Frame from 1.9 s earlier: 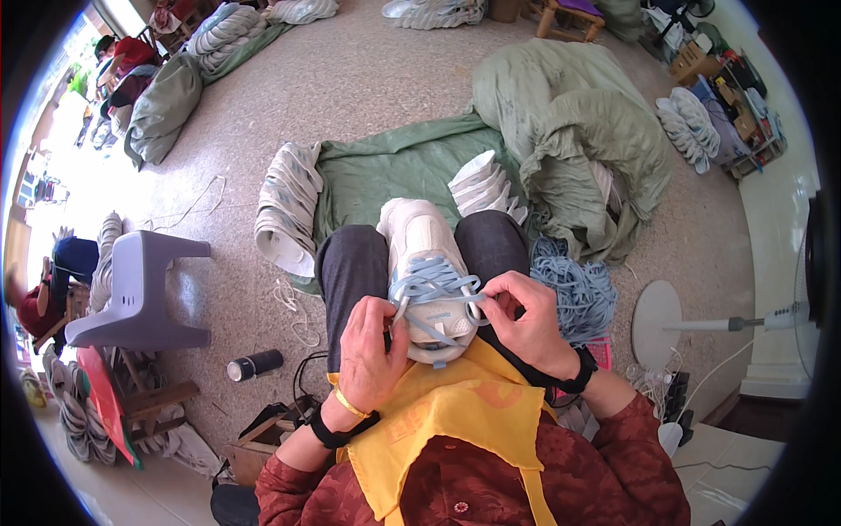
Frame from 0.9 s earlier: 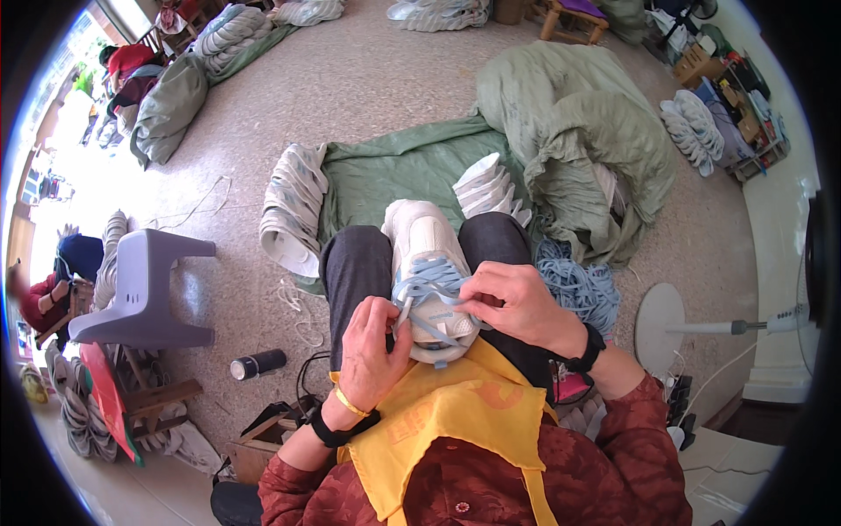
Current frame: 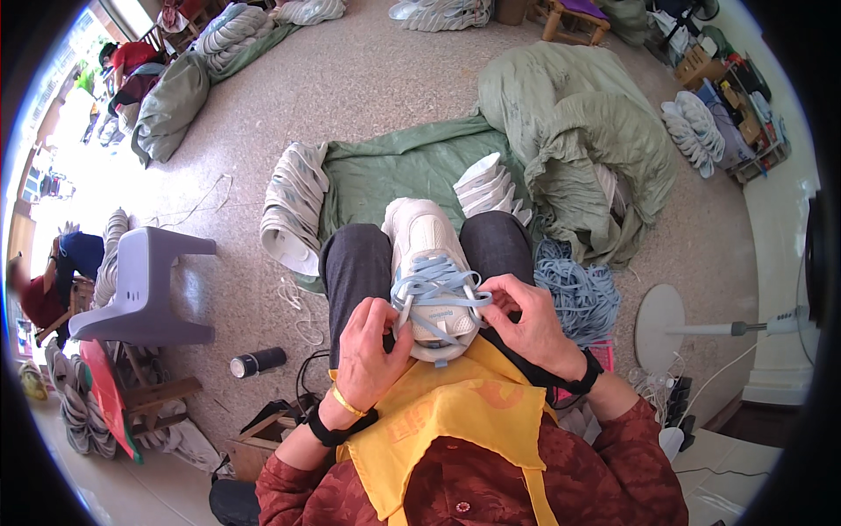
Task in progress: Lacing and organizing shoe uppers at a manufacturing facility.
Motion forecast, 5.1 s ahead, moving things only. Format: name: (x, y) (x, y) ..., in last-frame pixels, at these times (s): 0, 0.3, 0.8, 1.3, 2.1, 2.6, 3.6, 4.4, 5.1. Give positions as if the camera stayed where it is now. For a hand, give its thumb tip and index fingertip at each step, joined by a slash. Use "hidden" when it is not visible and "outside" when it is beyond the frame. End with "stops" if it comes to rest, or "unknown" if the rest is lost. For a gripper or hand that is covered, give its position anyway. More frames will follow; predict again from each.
white shoe upper with blue laces: (431, 285) (430, 286) (416, 279) (380, 276) (248, 171) (283, 134) (423, 266) (429, 253) hidden
white shoe upper with blue stripes: hidden hidden hidden (444, 267) (428, 271) (434, 267) (558, 201) (521, 229) (434, 264)
left hand: (406, 326)/(393, 321) (417, 342)/(400, 335) (421, 354)/(403, 335) (380, 336)/(352, 325) (244, 324)/(187, 277) (262, 214)/(226, 214) (454, 341)/(447, 321) (424, 332)/(439, 315) (401, 316)/(386, 302)
right hand: (480, 309)/(484, 289) (472, 313)/(477, 290) (463, 276)/(468, 265) (462, 333)/(460, 324) (458, 335)/(449, 323) (471, 334)/(475, 301) (632, 222)/(613, 225) (545, 271)/(545, 244) (447, 350)/(447, 331)

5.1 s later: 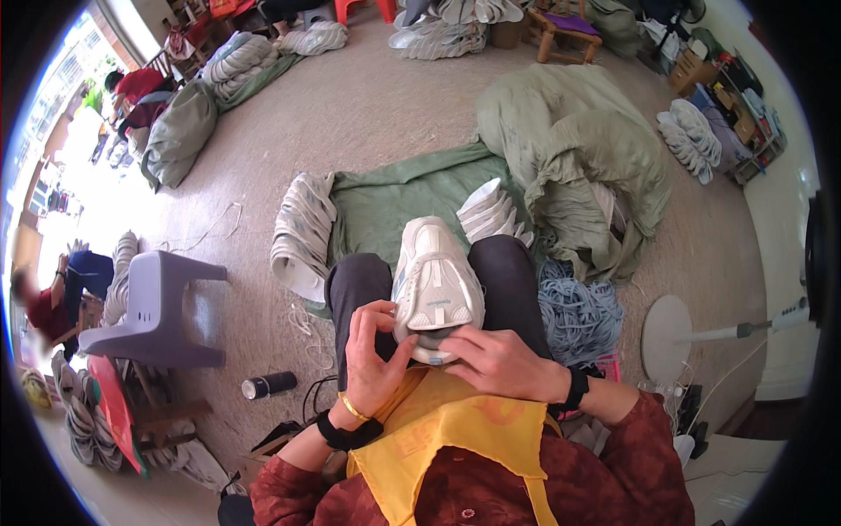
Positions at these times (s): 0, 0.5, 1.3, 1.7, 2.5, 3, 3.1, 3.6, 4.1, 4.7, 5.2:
light blue flat shoelace: hidden hidden hidden hidden hidden (573, 287) (578, 270) (461, 281) (477, 294) (498, 305) (514, 309)
left hand: (408, 338)/(392, 324) (419, 344)/(403, 339) (425, 352)/(408, 350) (415, 353)/(399, 352) (398, 355)/(382, 354) (400, 350)/(387, 351) (399, 350)/(387, 350) (416, 318)/(409, 290) (408, 318)/(404, 337) (334, 318)/(335, 342) (362, 317)/(359, 339)
right hand: (451, 368)/(451, 350) (482, 327)/(487, 302) (486, 336)/(491, 312) (524, 308)/(524, 294) (557, 308)/(558, 303) (579, 267)/(579, 274) (589, 250)/(588, 258) (490, 280)/(488, 276) (538, 263)/(540, 263) (647, 264)/(647, 266) (669, 270)/(669, 270)

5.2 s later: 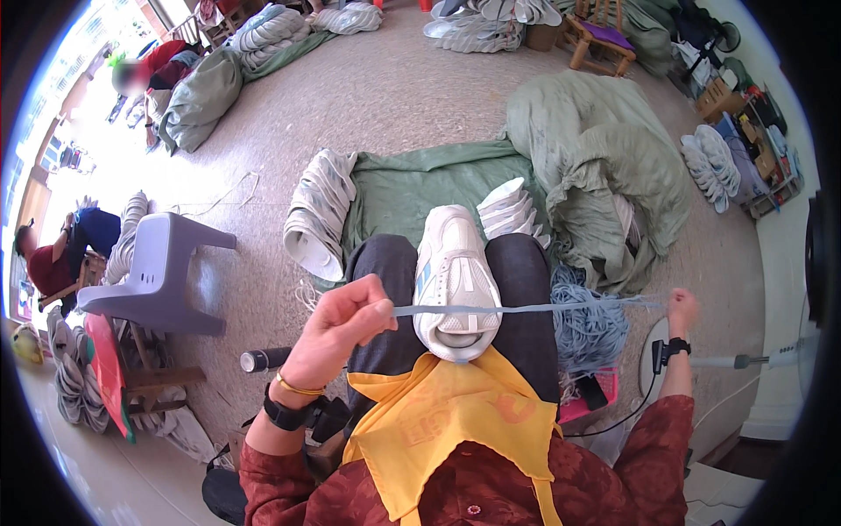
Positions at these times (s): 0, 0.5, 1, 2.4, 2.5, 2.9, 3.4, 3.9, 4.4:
light blue flat shoelace: (526, 309) (454, 319) (477, 295) (492, 278) (492, 278) (487, 277) (476, 276) stops
left hand: (388, 299)/(380, 322) (461, 317)/(450, 319) (446, 327)/(425, 314) (444, 311)/(424, 300) (447, 304)/(427, 294) (449, 297)/(430, 290) (450, 295)/(429, 290) (452, 286)/(430, 288) (450, 286)/(429, 286)
right hand: (674, 290)/(674, 291) (477, 315)/(462, 299) (487, 301)/(488, 298) (479, 275)/(484, 276) (478, 275)/(484, 275) (478, 275)/(483, 278) (473, 276)/(477, 279) stops

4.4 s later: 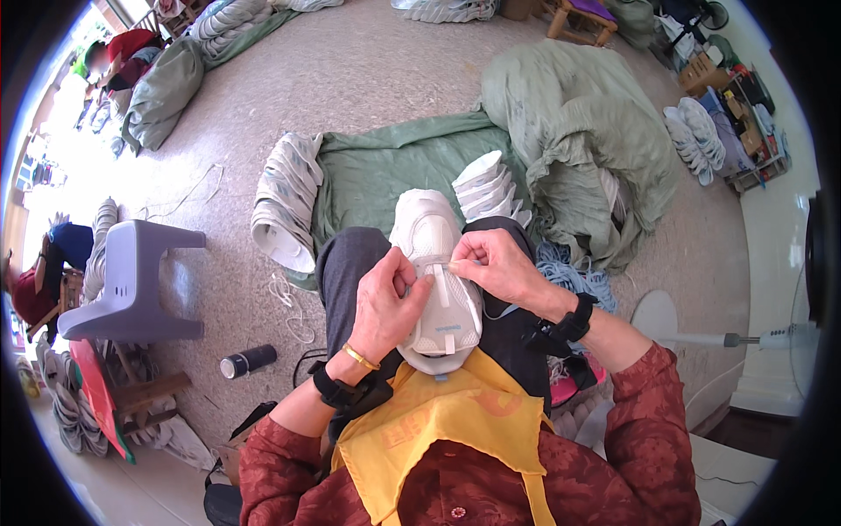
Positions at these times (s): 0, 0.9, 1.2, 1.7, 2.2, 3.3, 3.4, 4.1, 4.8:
light blue flat shoelace: (449, 266) (459, 265) (445, 263) (450, 260) (414, 268) (427, 269) (428, 267) (411, 271) (390, 286)
left hand: (429, 281)/(406, 282) (427, 277)/(408, 279) (423, 278)/(416, 268) (424, 265)/(421, 257) (317, 280)/(311, 280) (323, 286)/(324, 284) (318, 285)/(318, 284) (89, 332)/(89, 333) (68, 366)/(69, 366)
right hand: (450, 268)/(456, 270) (456, 269)/(461, 268) (447, 263)/(452, 260) (450, 265)/(455, 258) (491, 269)/(490, 257) (554, 269)/(548, 264) (559, 270)/(553, 264) (665, 266)/(659, 261) (722, 272)/(719, 267)

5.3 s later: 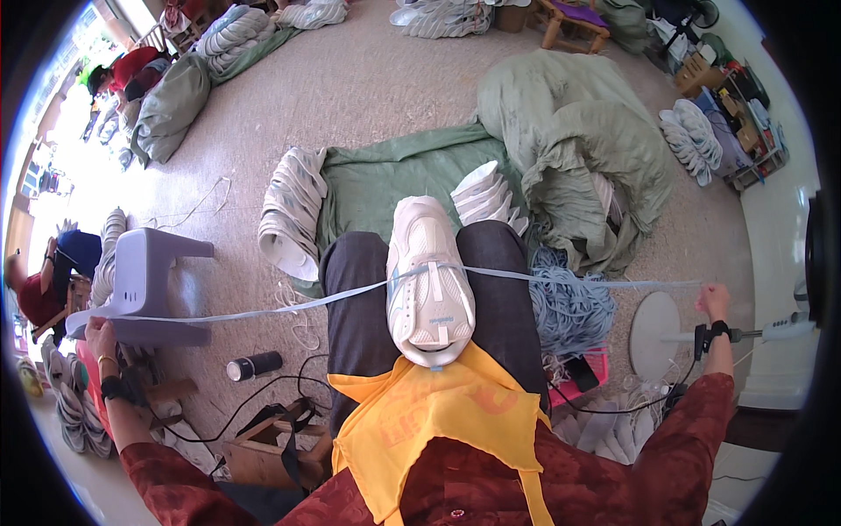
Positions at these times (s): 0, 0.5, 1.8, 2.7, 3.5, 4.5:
white shoe upper with blue stripes: (428, 279) (428, 279) (410, 286) (413, 283) stops
light blue flat shoelace: (423, 268) (410, 270) (403, 271) (407, 265) (406, 263) (415, 261)
left hand: (107, 326)/(107, 326) (274, 360)/(273, 363) (368, 292)/(361, 288) (383, 268)/(378, 267) (382, 267)/(380, 264) (392, 264)/(384, 258)
right hand: (707, 276)/(706, 278) (551, 274)/(540, 274) (433, 258)/(431, 256) (433, 259)/(431, 256) (430, 258)/(430, 252) (437, 256)/(449, 251)

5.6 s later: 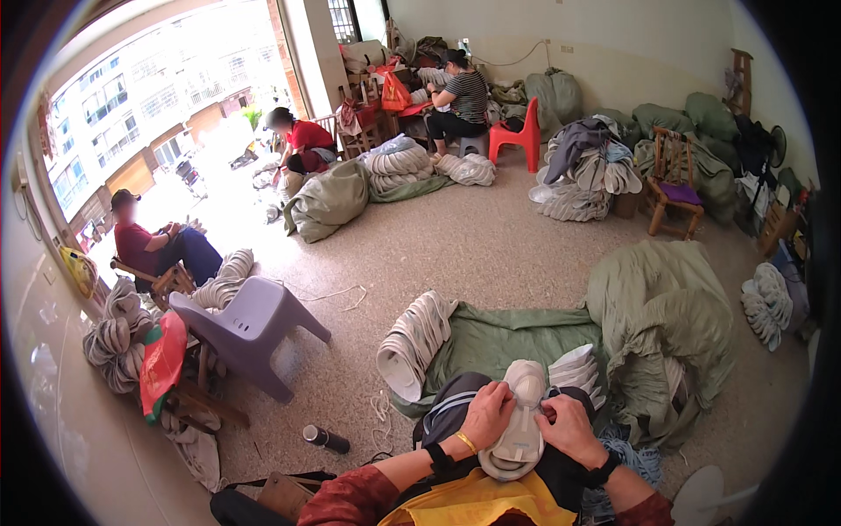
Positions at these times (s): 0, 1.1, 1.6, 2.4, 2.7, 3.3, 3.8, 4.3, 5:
left hand: (511, 401)/(508, 397) (531, 407)/(516, 388) (532, 411)/(517, 391) (520, 418)/(510, 398) stops

